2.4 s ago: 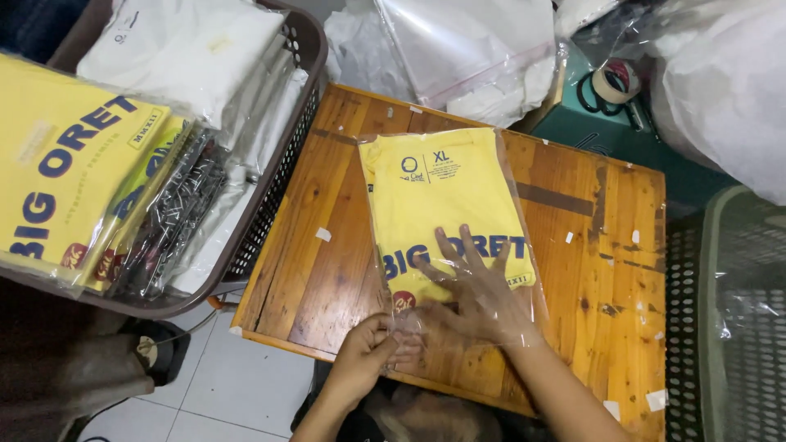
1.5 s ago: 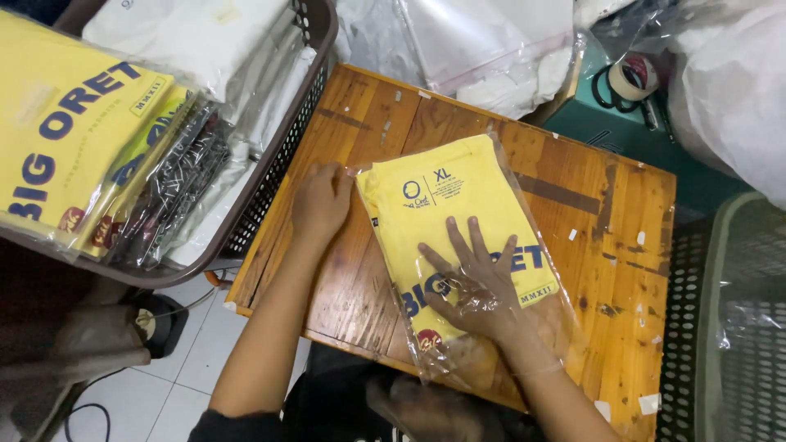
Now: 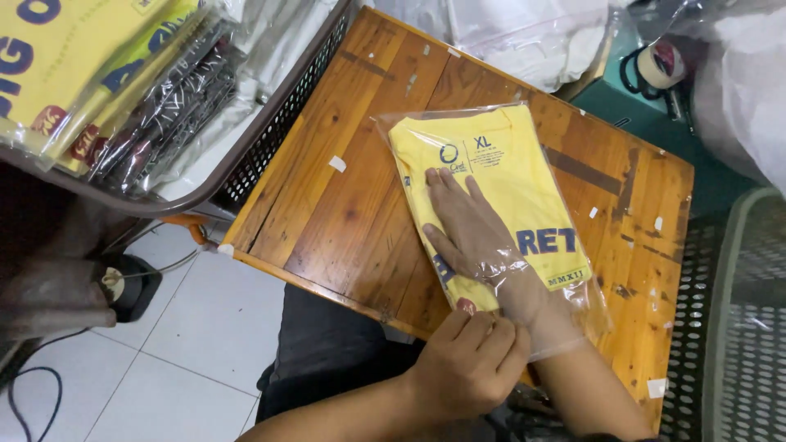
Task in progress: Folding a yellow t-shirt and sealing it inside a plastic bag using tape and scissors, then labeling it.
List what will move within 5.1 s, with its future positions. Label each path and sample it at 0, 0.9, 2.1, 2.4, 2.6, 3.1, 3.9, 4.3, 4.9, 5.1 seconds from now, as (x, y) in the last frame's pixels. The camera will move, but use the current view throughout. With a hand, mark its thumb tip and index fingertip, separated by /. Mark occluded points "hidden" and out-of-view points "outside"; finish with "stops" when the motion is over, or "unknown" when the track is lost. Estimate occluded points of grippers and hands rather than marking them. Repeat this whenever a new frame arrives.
yellow t-shirt in clear plastic bag: (489, 209) (492, 200) (496, 215) (493, 218) (487, 214) (495, 212) (493, 229) (487, 237) (477, 237) (472, 256)
left hand: (517, 342)/(520, 323) (521, 340)/(521, 318) (586, 361)/(613, 352) (583, 366)/(606, 362) (582, 373)/(599, 361) (578, 370)/(598, 366) (553, 396)/(560, 370) (437, 389)/(438, 376) (407, 369)/(411, 367) (365, 359)/(370, 357)
right hand: (429, 230)/(430, 181) (442, 202)/(436, 163) (481, 191)/(497, 148) (464, 182)/(488, 133) (455, 176)/(463, 119) (414, 202)/(410, 143) (542, 317)/(563, 254) (690, 383)/(669, 375) (609, 317)/(600, 319) (578, 373)/(573, 371)

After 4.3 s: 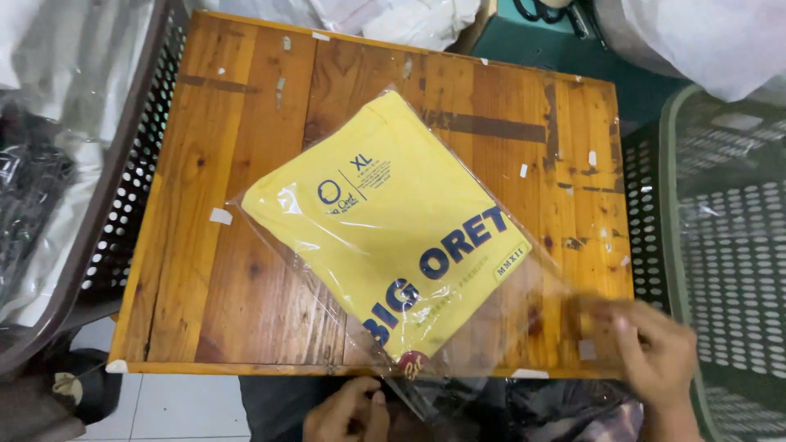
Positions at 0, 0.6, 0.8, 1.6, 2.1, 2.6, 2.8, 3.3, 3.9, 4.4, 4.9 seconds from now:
yellow t-shirt in clear plastic bag: (388, 227) (385, 227) (386, 248) (393, 254) (408, 278) (413, 321) (407, 337) (405, 344) (400, 340) (392, 336) (398, 342)
left hand: (378, 403)/(376, 389) (348, 389)/(353, 384) (300, 396)/(306, 391) (296, 391)/(295, 381) (297, 401)/(284, 375) outside/(309, 426) outside outside/(299, 440) outside/(280, 435) (293, 432)/(302, 418) (301, 440)/(308, 413)
right hand: (617, 316)/(598, 313) (534, 268)/(527, 272) (521, 332)/(516, 332) (503, 371)/(501, 358) (511, 378)/(523, 355) (527, 420)/(522, 394) (533, 417)/(521, 413) (516, 397)/(521, 405) (525, 404)/(487, 401) (492, 417)/(492, 386) (509, 413)/(526, 397)

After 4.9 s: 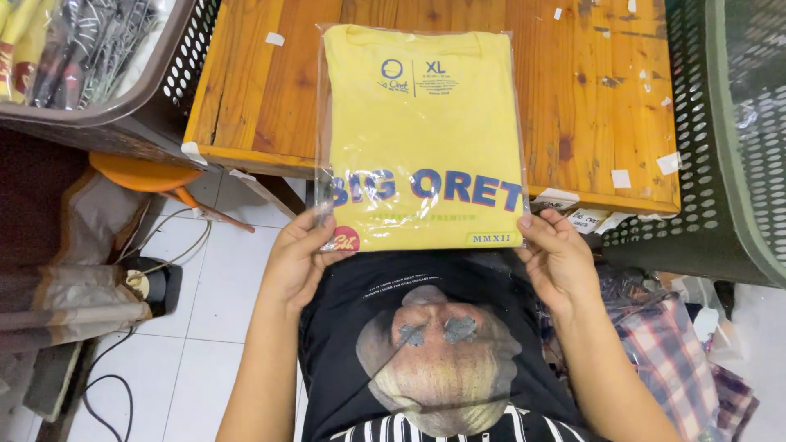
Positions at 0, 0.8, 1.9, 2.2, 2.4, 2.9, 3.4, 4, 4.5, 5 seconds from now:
yellow t-shirt in clear plastic bag: (422, 140) (435, 142) (465, 53) (458, 48) (460, 35) (458, 37) (458, 33) (460, 33) (391, 17) (297, 61)
left hand: (330, 222)/(337, 211) (331, 206)/(338, 191) (445, 111)/(428, 60) (442, 96)/(420, 51) (434, 95)/(409, 31) outside outside (444, 65)/(416, 10) (389, 46)/outside (264, 82)/(253, 56)
right hand: (526, 219)/(544, 211) (534, 209)/(542, 199) (486, 102)/(504, 63) (474, 103)/(497, 59) (507, 72)/(521, 38) (473, 3)/outside (478, 0)/outside (466, 63)/(485, 24) (483, 21)/outside outside

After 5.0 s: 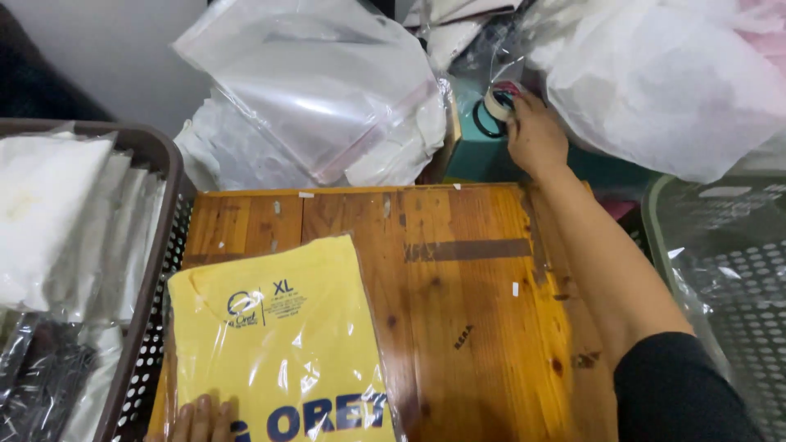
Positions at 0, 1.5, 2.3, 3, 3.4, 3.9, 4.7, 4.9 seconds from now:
yellow t-shirt in clear plastic bag: (278, 356) (272, 377) stops
roll of masking tape: (501, 102) (445, 337) (443, 302) (436, 313) (455, 334) (461, 330) (433, 353) (436, 347)
left hand: (240, 428)/(226, 404) (434, 329)/(429, 302) (417, 322)/(418, 308) (406, 313)/(412, 318) (425, 323)/(431, 329) (418, 321)/(420, 326) (412, 336)/(412, 332) (398, 329)/(396, 330)
right hand: (513, 123)/(516, 99) (468, 365)/(454, 314) (485, 286)/(465, 276) (460, 326)/(471, 300) (481, 335)/(488, 340) (478, 331)/(488, 339) (461, 373)/(458, 370) (462, 356)/(450, 342)

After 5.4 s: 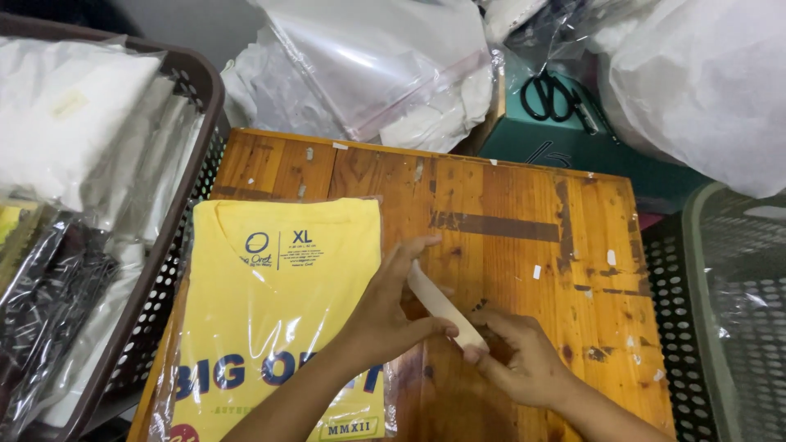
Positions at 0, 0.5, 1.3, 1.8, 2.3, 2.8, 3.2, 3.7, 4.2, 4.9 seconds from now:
roll of masking tape: (447, 309) (445, 306) (437, 297) (434, 310) (439, 313) (443, 314) (440, 315) (447, 294) (449, 289) (476, 186)
black-handled scissors: (545, 93) (545, 93) (573, 150) (527, 290) (524, 289) (519, 293) (520, 296) (540, 290) (504, 270) (506, 263)
cut strip of masking tape: hidden hidden hidden hidden hidden hidden hidden (413, 256) (403, 250) (395, 244)
left hand: (449, 337)/(441, 239) (441, 317)/(463, 257) (436, 319)/(441, 232) (429, 326)/(450, 260) (431, 328)/(458, 271) (430, 327)/(467, 278) (435, 328)/(463, 278) (424, 290)/(419, 222) (424, 284)/(400, 205) (395, 251)/(389, 221)
right hand: (465, 350)/(457, 328) (563, 151)/(561, 145) (579, 163)/(556, 137) (579, 355)/(518, 267) (577, 337)/(510, 266) (559, 333)/(509, 273) (552, 323)/(510, 276) (558, 323)/(532, 269) (518, 294)/(517, 255) (472, 219)/(491, 196)

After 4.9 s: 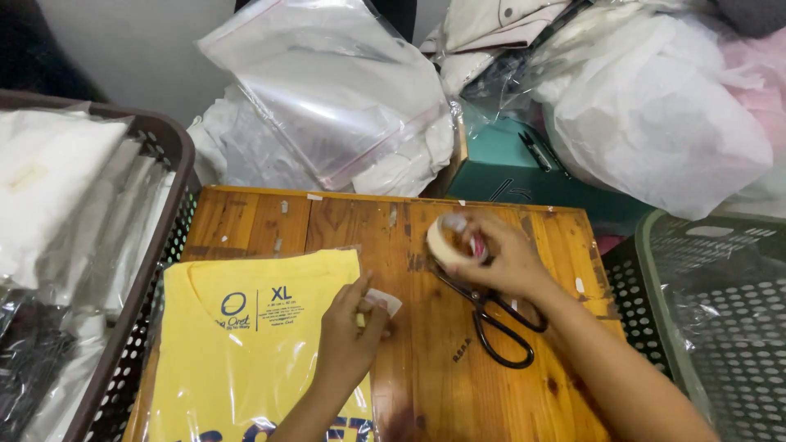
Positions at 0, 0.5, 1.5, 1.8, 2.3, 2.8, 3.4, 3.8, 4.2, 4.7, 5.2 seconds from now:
roll of masking tape: (456, 243) (476, 153) hidden hidden hidden hidden hidden hidden hidden hidden hidden
cut strip of masking tape: (382, 301) (404, 317) (417, 328) (421, 331) (416, 322) (440, 349) (464, 428) (465, 422) (440, 423) (442, 421) (440, 414)
dark green pencil: hidden hidden (551, 156) (559, 160) (587, 185) (457, 298) (444, 383) (483, 327) (542, 350) outside outside
left hand: (383, 308)/(374, 278) (390, 311)/(398, 308) (398, 327)/(405, 316) (404, 329)/(407, 323) (396, 327)/(400, 315) (414, 351)/(420, 338) (408, 359)/(428, 345) (431, 385)/(437, 370) outside (419, 427)/(422, 411) (429, 435)/(432, 390)
right hand: (454, 272)/(470, 250) (495, 133)/(506, 124) (564, 185)/(572, 174) (572, 187)/(570, 175) (604, 230)/(602, 231) (449, 352)/(480, 360) (452, 434)/(487, 431) (478, 396)/(523, 390) (577, 384)/(581, 360) outside (593, 423)/(596, 439)

